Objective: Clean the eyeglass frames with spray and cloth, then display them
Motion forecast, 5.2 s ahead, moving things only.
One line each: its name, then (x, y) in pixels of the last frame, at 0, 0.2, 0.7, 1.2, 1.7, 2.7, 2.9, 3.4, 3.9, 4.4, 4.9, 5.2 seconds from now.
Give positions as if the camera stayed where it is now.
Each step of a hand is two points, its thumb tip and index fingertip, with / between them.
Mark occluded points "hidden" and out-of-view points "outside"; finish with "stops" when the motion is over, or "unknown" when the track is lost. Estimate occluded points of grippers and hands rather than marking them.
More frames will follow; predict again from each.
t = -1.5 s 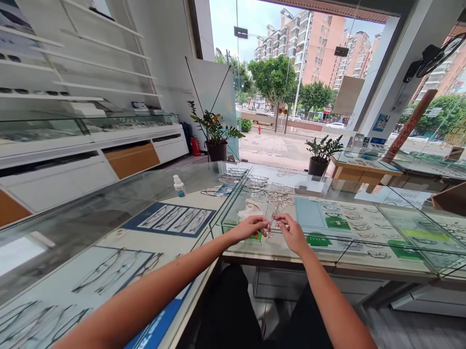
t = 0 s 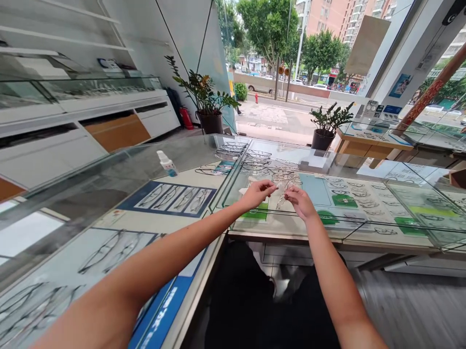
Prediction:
round wire-frame eyeglasses: (282, 197) (297, 205) (301, 216) (319, 214) (340, 225) (341, 230) (340, 229) (346, 227) (333, 242) (296, 247) (281, 241) (287, 238)
small white spray bottle: (167, 164) (167, 164) (167, 164) (167, 164) (167, 164) (189, 166) (182, 168) (203, 140) (275, 211) (264, 228) (263, 225) (270, 236)
left hand: (278, 187)/(274, 191) (275, 182)/(273, 186) (286, 214)/(298, 214) (283, 210)/(288, 212) (253, 168)/(248, 152) (192, 169)/(185, 162) (187, 168)/(183, 163) (205, 135)/(209, 139) (275, 187)/(277, 204) (267, 208)/(266, 229) (276, 222)/(268, 228) (284, 239)/(273, 239)
right hand: (286, 192)/(288, 195) (296, 200)/(299, 205) (301, 212)/(302, 218) (320, 212)/(318, 215) (349, 218)/(348, 219) (342, 228)/(340, 229) (343, 228)/(342, 229) (351, 224)/(348, 224) (342, 237)/(337, 240) (301, 241)/(299, 243) (283, 241)/(281, 244) (290, 232)/(289, 235)

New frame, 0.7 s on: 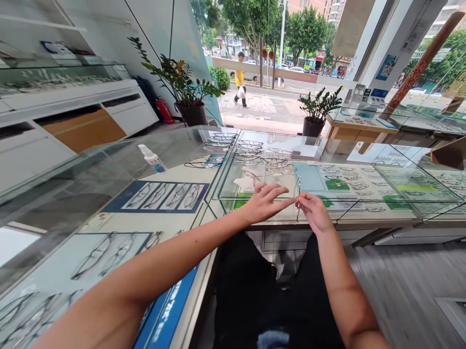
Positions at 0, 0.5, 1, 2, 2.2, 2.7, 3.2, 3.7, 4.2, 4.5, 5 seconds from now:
round wire-frame eyeglasses: (298, 200) (315, 196) (335, 204) (336, 209) (335, 208) (340, 206) (329, 220) (295, 228) (280, 224) (285, 221) (312, 215)
small white spray bottle: (152, 159) (152, 159) (152, 159) (176, 160) (168, 162) (189, 127) (273, 194) (264, 213) (262, 211) (269, 220) (168, 158)
left hand: (283, 200)/(294, 199) (280, 197)/(285, 198) (245, 156)/(239, 140) (180, 163)/(171, 156) (174, 162)/(169, 157) (190, 124)/(195, 128) (270, 173)/(273, 189) (263, 194)/(265, 215) (274, 207)/(267, 214) (283, 222)/(272, 224) (181, 160)/(174, 157)
right hand: (297, 196)/(298, 202) (316, 194)/(314, 198) (343, 197)/(342, 198) (337, 207)/(335, 209) (338, 207)/(336, 208) (344, 202)/(342, 203) (337, 214)/(332, 218) (300, 222)/(297, 225) (282, 224)/(281, 227) (288, 215)/(287, 218) (320, 210)/(317, 210)

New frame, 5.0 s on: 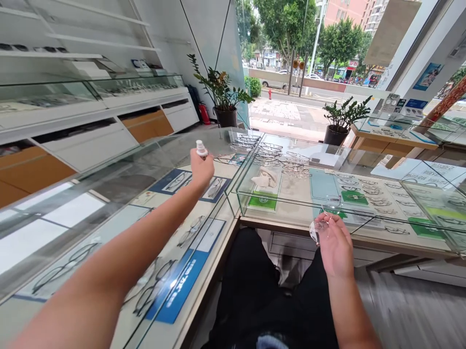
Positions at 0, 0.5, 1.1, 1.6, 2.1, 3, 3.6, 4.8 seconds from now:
round wire-frame eyeglasses: (321, 223) (326, 219) (332, 219) (337, 225) (341, 227) (298, 222) (289, 224) (293, 224)
small white spray bottle: (202, 152) (184, 159) (186, 163) stops
beige cleaning cloth: (264, 179) (264, 179) (264, 179) (268, 179) (262, 195) (283, 235) (286, 242) (283, 242)
left hand: (211, 156)/(207, 152) (192, 162)/(188, 157) (192, 157)/(170, 148) (266, 189)/(265, 184) (258, 193)/(260, 193) (267, 234)/(283, 227) (291, 234)/(289, 229) (291, 229)/(279, 231)
right hand: (330, 218)/(327, 219) (333, 219)/(331, 220) (339, 220)/(335, 221) (346, 224)/(340, 226) (349, 227)/(344, 228) (303, 217)/(300, 220) (291, 220)/(288, 223) (292, 225)/(292, 218)

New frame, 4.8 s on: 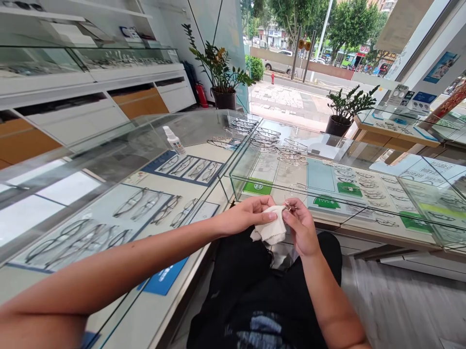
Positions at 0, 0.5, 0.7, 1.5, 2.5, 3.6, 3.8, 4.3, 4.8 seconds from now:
round wire-frame eyeglasses: (285, 210) (282, 209) (281, 210) (280, 203) (276, 202) (273, 215) (277, 216) (274, 217) (272, 216)
beige cleaning cloth: (270, 225) (273, 228) (273, 228) (269, 221) (264, 213) (271, 196) (270, 201) (267, 200) (261, 199)
left hand: (281, 214)/(270, 216) (283, 218)/(277, 217) (283, 220)/(277, 223) (282, 210)/(282, 214) (278, 202)/(273, 210) (267, 183)/(274, 199) (273, 193)/(273, 203) (271, 190)/(269, 202) (272, 190)/(267, 202)
right hand: (283, 211)/(284, 205) (284, 203)/(281, 208) (282, 201)/(279, 206) (287, 196)/(285, 201) (281, 204)/(279, 209) (276, 207)/(274, 213) (278, 207)/(276, 215) (276, 207)/(272, 218) (277, 207)/(274, 220)

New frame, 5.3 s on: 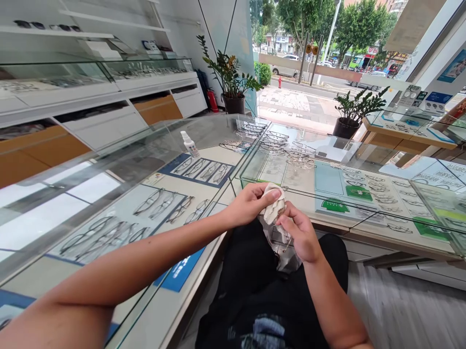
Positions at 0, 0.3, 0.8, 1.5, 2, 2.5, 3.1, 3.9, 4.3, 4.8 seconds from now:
round wire-frame eyeglasses: (278, 221) (277, 223) (291, 213) (300, 208) (285, 228) (293, 233) (345, 54) (338, 76) (331, 89) (330, 87)
beige cleaning cloth: (272, 205) (274, 207) (271, 187) (251, 207) (261, 207) (261, 213) (288, 73) (296, 88) (294, 85) (295, 81)
left hand: (282, 193)/(276, 206) (287, 206)/(279, 205) (271, 171)/(268, 184) (268, 179)/(258, 191) (278, 220)/(284, 196) (276, 230)/(284, 207) (329, 60)/(318, 16) (329, 80)/(323, 53) (320, 92)/(313, 71) (323, 88)/(315, 71)
right hand: (282, 214)/(279, 224) (282, 213)/(277, 221) (296, 203)/(294, 214) (306, 201)/(301, 210) (292, 219)/(294, 232) (293, 221)/(295, 232) (355, 92)/(376, 49) (347, 97)/(360, 75) (342, 109)/(349, 93) (341, 103)/(345, 91)

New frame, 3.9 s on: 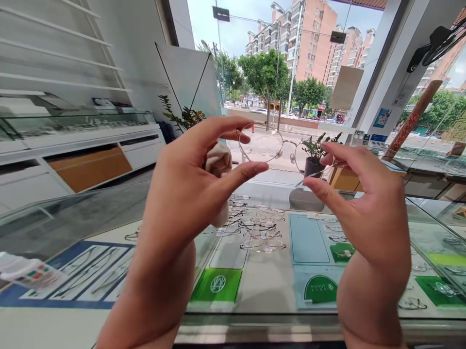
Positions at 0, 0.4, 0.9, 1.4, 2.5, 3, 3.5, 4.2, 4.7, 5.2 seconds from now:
round wire-frame eyeglasses: (286, 151) (281, 163) (280, 159) (282, 159) (282, 159) (282, 158) (283, 159) (284, 159) stops
beige cleaning cloth: (218, 174) (221, 165) (221, 160) (229, 165) (222, 162) (225, 160) (227, 160) (229, 161) (232, 161) (235, 163)
left hand: (272, 159)/(258, 124) (265, 171)/(252, 142) (268, 167)/(254, 142) (272, 166)/(259, 142) (267, 166)/(263, 134) (263, 164)/(258, 137) (263, 165)/(261, 137) (265, 166)/(262, 138) (266, 167)/(262, 142) (268, 168)/(263, 144)
right hand: (305, 176)/(315, 148) (302, 187)/(308, 164) (300, 179)/(302, 158) (300, 177)/(302, 160) (300, 181)/(302, 161) (301, 181)/(303, 163) (302, 182)/(301, 162) (300, 182)/(301, 159) (299, 181)/(305, 159) (299, 179)/(303, 155)

